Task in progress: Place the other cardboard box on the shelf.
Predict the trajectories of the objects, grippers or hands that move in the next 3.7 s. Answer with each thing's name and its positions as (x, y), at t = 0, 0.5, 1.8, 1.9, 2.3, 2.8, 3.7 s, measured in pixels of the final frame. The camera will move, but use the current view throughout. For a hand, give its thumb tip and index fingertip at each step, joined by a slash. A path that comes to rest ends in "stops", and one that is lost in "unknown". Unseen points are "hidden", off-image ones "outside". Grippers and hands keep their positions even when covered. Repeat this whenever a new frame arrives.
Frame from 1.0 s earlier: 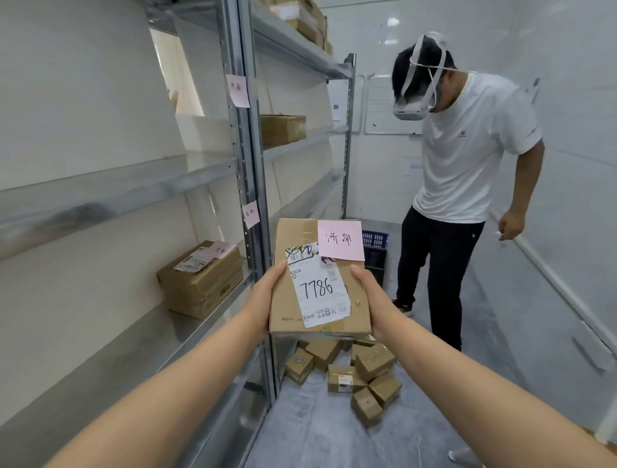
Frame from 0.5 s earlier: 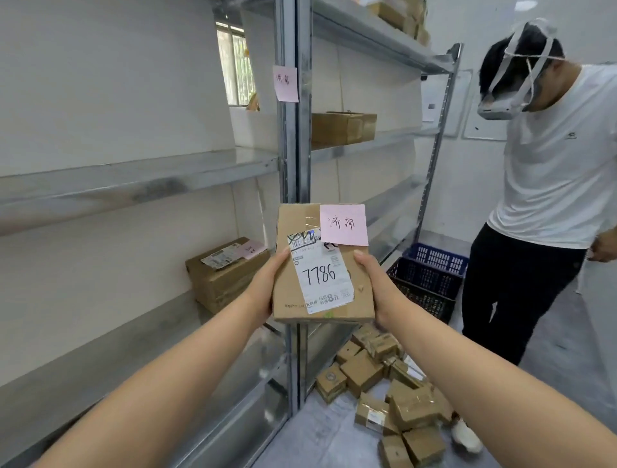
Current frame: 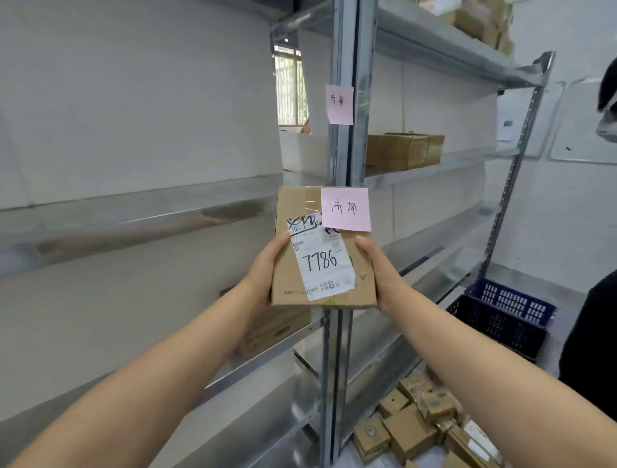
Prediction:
cardboard box labeled 7786 with pink note: (323, 247) (303, 163) (254, 121) (254, 123) (241, 141) (251, 152) (259, 163)
left hand: (290, 234)/(307, 245) (272, 150)/(289, 159) (228, 114)/(185, 119) (228, 114)/(180, 124) (186, 114)/(161, 116) (200, 125)/(224, 134) (217, 139)/(236, 148)
right hand: (353, 240)/(335, 245) (330, 157)/(316, 165) (287, 140)/(285, 133) (280, 140)/(285, 132) (281, 125)/(268, 134) (290, 115)/(274, 131) (286, 139)/(279, 147)

